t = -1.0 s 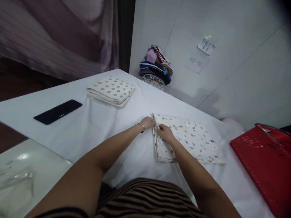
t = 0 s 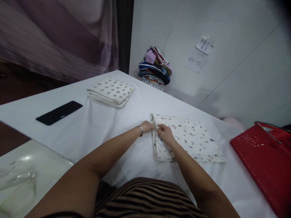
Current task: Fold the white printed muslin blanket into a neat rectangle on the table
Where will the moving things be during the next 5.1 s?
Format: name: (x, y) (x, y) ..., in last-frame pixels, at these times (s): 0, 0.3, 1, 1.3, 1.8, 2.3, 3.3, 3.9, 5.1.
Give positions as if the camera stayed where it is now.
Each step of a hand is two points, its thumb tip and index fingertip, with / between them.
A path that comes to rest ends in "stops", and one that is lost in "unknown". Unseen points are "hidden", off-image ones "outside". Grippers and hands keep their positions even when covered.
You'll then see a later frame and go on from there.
left hand: (155, 129)/(151, 130) (155, 132)/(153, 132) (157, 135)/(153, 135) (159, 139)/(155, 139) (158, 142)/(154, 141) unknown
right hand: (159, 129)/(157, 126) (158, 131)/(156, 127) (158, 132)/(155, 128) (161, 136)/(159, 129) (164, 140)/(162, 134) (163, 144)/(160, 139) (162, 150)/(159, 148) (165, 140)/(166, 132) (158, 126)/(159, 120)

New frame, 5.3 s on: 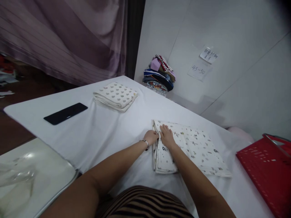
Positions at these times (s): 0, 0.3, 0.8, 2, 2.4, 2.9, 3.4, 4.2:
left hand: (158, 136)/(158, 139) (156, 134)/(155, 138) (156, 130)/(155, 133) (157, 122)/(155, 126) stops
right hand: (160, 132)/(160, 126) (160, 132)/(159, 126) (160, 126)/(159, 122) (159, 124)/(157, 120) (159, 126)/(158, 121) (159, 147)/(158, 138) (162, 169)/(160, 162) (161, 166)/(160, 164)

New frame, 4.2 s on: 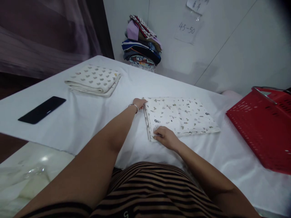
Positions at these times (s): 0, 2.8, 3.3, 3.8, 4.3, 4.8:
white printed muslin blanket: (179, 117) (174, 117) (166, 113) (166, 115) (169, 113) (163, 117)
right hand: (155, 137)/(154, 136) (149, 144)/(152, 137) (140, 132)/(143, 130) (139, 133)/(141, 131) (155, 116)/(152, 114) (176, 101)/(179, 97)

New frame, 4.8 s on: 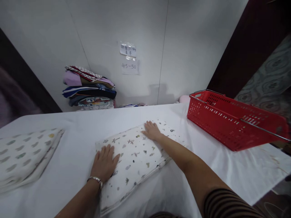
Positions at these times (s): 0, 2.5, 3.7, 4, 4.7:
white printed muslin blanket: (137, 156) (128, 154) (126, 158) stops
right hand: (143, 131)/(146, 124) (169, 168)/(165, 167) (174, 179)/(173, 174) (174, 180)/(172, 174) (175, 179)/(172, 177)

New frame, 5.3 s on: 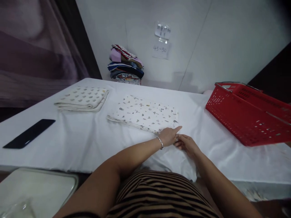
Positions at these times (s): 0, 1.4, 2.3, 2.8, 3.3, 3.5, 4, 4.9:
left hand: (176, 137)/(181, 126) (134, 124)/(134, 123) (142, 125)/(141, 127) (141, 124)/(140, 127) (142, 128)/(142, 128) stops
right hand: (177, 135)/(176, 138) (176, 139)/(174, 136) (159, 131)/(157, 133) (159, 131)/(158, 133) (159, 133)/(158, 135) (159, 133)/(158, 134) (160, 133)/(159, 135) (161, 132)/(159, 134)

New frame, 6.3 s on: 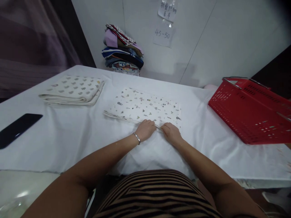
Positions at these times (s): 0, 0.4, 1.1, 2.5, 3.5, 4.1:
left hand: (155, 128)/(152, 131) (155, 128)/(153, 130) (156, 127)/(156, 129) (147, 125)/(149, 125) (149, 124)/(149, 124) (146, 125)/(147, 123)

